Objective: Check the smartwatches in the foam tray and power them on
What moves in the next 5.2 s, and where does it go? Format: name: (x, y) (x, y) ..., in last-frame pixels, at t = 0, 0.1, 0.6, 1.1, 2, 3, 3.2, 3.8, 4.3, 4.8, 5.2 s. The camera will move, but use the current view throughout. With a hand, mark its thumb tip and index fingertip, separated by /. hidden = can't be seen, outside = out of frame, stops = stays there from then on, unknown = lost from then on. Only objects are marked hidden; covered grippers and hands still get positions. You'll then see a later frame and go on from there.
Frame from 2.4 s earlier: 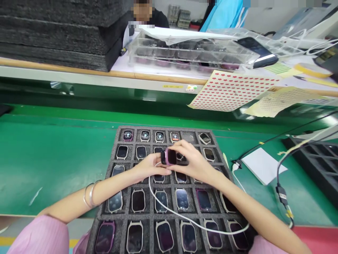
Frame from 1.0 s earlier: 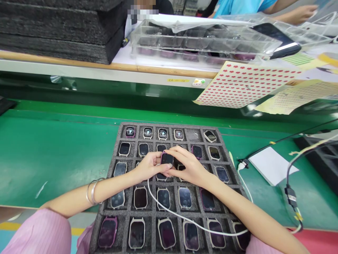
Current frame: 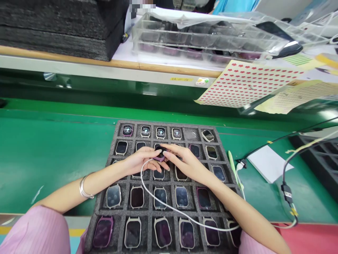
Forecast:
black charging dock with white cable: (157, 156) (157, 156) (158, 159) (159, 167) (165, 158) (177, 160) (172, 163) (171, 167) stops
purple smartwatch: (160, 152) (160, 152) (161, 157) (162, 164) (169, 155) (193, 135) stops
silver smartwatch: (208, 135) (208, 135) (208, 135) (208, 135) (208, 135) (187, 159) (177, 161) (175, 166) stops
left hand: (162, 150)/(164, 159) (161, 151)/(163, 159) (164, 157)/(163, 161) (165, 167)/(164, 171) (169, 161)/(164, 166) (184, 179)/(183, 163) (185, 176)/(183, 162) (183, 171)/(180, 166) stops
right hand: (165, 152)/(158, 145) (161, 154)/(157, 145) (161, 167)/(156, 149) (168, 171)/(158, 155) (169, 164)/(165, 149) (188, 165)/(185, 151) (177, 169)/(171, 156) (174, 175)/(172, 161) stops

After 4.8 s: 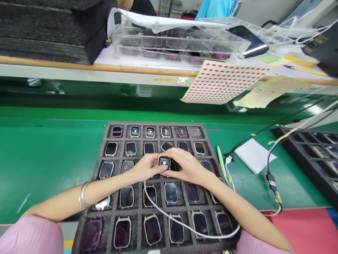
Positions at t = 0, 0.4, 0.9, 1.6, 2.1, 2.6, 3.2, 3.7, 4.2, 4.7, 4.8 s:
silver smartwatch: (164, 162) (164, 163) (188, 136) (196, 132) stops
silver smartwatch: (199, 147) (199, 147) (200, 148) (202, 149) (169, 163) (164, 162) (165, 164) (166, 165) (165, 163) (160, 158) (161, 160)
light green pen-shaped tool: (221, 162) (221, 162) (221, 162) (221, 162) (221, 162) (221, 162) (223, 161) (226, 165) (271, 155) (250, 162) (250, 162)
left hand: (170, 167)/(168, 162) (170, 168)/(168, 163) (171, 169)/(172, 160) (173, 173)/(171, 164) (172, 178)/(172, 161) (171, 167)/(170, 164) (172, 168)/(170, 165) (173, 170)/(170, 167) (172, 168)/(170, 165) (163, 159)/(161, 166) (164, 161)/(160, 167)
right hand: (163, 172)/(161, 158) (163, 172)/(162, 158) (187, 142)/(186, 130) (200, 156)/(197, 146) (168, 169)/(168, 158) (162, 168)/(161, 156) (216, 158)/(220, 166) (222, 159)/(225, 162) (268, 140)/(261, 148) (246, 147)/(249, 149) (221, 149)/(215, 145)

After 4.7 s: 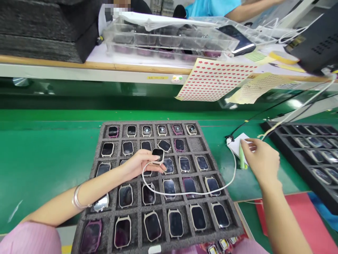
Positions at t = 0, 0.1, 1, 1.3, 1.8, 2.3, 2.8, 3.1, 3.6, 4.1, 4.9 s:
black charging dock with white cable: (156, 158) (157, 160) (148, 160) (144, 150) (148, 161) (148, 163) (148, 166) (148, 173) (149, 162) (152, 160) (153, 161)
silver smartwatch: (157, 155) (159, 157) (151, 156) (148, 146) (153, 158) (152, 160) (151, 164) (151, 170) (152, 160) (199, 143) (197, 143)
left hand: (161, 156)/(158, 163) (161, 158)/(158, 165) (155, 161)/(159, 158) (153, 152)/(154, 149) (158, 163)/(155, 165) (156, 164)/(153, 166) (154, 169)/(156, 169) (153, 179)/(155, 176) (155, 165)/(157, 161) (157, 167)/(159, 161) (158, 172)/(160, 164)
right hand: (237, 141)/(240, 142) (215, 143)/(209, 140) (160, 162)/(152, 163) (158, 220)/(147, 203) (152, 168)/(149, 145) (150, 169)/(148, 149) (154, 166)/(148, 155) (156, 176)/(148, 163) (150, 170)/(146, 153) (196, 146)/(195, 137) (179, 149)/(176, 138)

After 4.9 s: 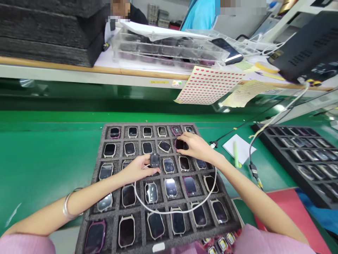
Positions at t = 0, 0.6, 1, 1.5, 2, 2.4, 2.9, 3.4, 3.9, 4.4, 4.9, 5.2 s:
black charging dock with white cable: (155, 161) (152, 154) (147, 148) (143, 153) (142, 160) (140, 161) (145, 163) (152, 160) (145, 163) (150, 166) stops
purple smartwatch: (180, 145) (159, 150) (159, 155) (155, 167) (154, 169) (155, 177) (157, 176) (160, 161) (151, 162) (154, 163) stops
left hand: (160, 171)/(162, 163) (160, 169)/(159, 154) (156, 169)/(152, 150) (156, 168)/(147, 156) (155, 169)/(147, 157) (155, 180)/(146, 158) (157, 171)/(150, 156) (159, 179)/(161, 165) (161, 170)/(157, 168) (160, 171)/(153, 171) (159, 169)/(150, 175) (160, 170)/(148, 174)
right hand: (178, 149)/(175, 139) (161, 155)/(158, 142) (160, 161)/(157, 149) (159, 167)/(152, 162) (159, 171)/(154, 159) (160, 189)/(150, 169) (165, 178)/(150, 171) (161, 168)/(158, 150) (153, 169)/(147, 159) (154, 171)/(149, 157) (152, 173)/(150, 157) (153, 173)/(151, 157)

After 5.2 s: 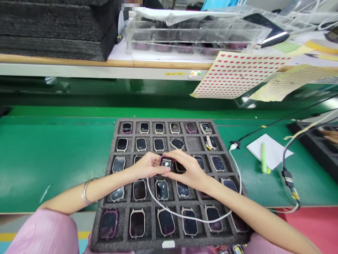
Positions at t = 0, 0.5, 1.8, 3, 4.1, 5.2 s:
black charging dock with white cable: (162, 165) (167, 163) (161, 161) (162, 158) (148, 158) (148, 163)
purple smartwatch: (166, 163) (201, 143) (195, 143) stops
silver smartwatch: (177, 143) (177, 143) (167, 158) (175, 144) hidden (175, 143)
silver smartwatch: (158, 145) (158, 145) (158, 145) (158, 145) (154, 157) (152, 161)
left hand: (173, 169)/(160, 172) (175, 176)/(176, 170) (171, 163)/(167, 166) (170, 169)/(171, 161) (158, 171)/(156, 161) (155, 165)/(156, 162)
right hand: (165, 172)/(163, 156) (197, 150)/(196, 138) (164, 165)/(164, 152) (171, 152)/(173, 139) (156, 162)/(151, 152) (151, 169)/(147, 154)

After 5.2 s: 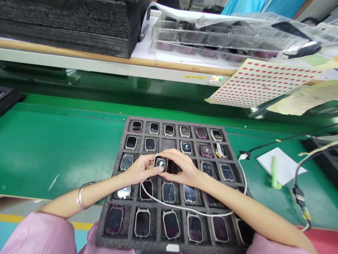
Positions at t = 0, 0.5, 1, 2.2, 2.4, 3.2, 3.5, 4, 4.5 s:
black charging dock with white cable: (157, 165) (157, 165) (158, 165) (155, 157) (147, 160) (147, 160) (147, 159) (143, 162) (143, 166)
silver smartwatch: (161, 164) (160, 163) (161, 163) (167, 145) (166, 144) hidden hidden (165, 145) (165, 145)
silver smartwatch: (150, 144) (150, 144) (150, 144) (150, 144) (150, 144) (149, 143) (150, 141) (148, 159) (146, 164)
left hand: (166, 168)/(165, 164) (165, 167)/(166, 163) (164, 167)/(166, 163) (161, 167)/(161, 158) (155, 170)/(155, 161) (153, 177)/(155, 163) (151, 175)/(154, 160) (153, 173)/(155, 161) (151, 170)/(152, 164)
right hand: (161, 172)/(159, 156) (161, 171)/(158, 155) (162, 170)/(158, 156) (166, 153)/(165, 141) (168, 149)/(164, 139) (152, 148)/(149, 139) (152, 147)/(150, 138) (151, 166)/(144, 155) (148, 171)/(143, 160)

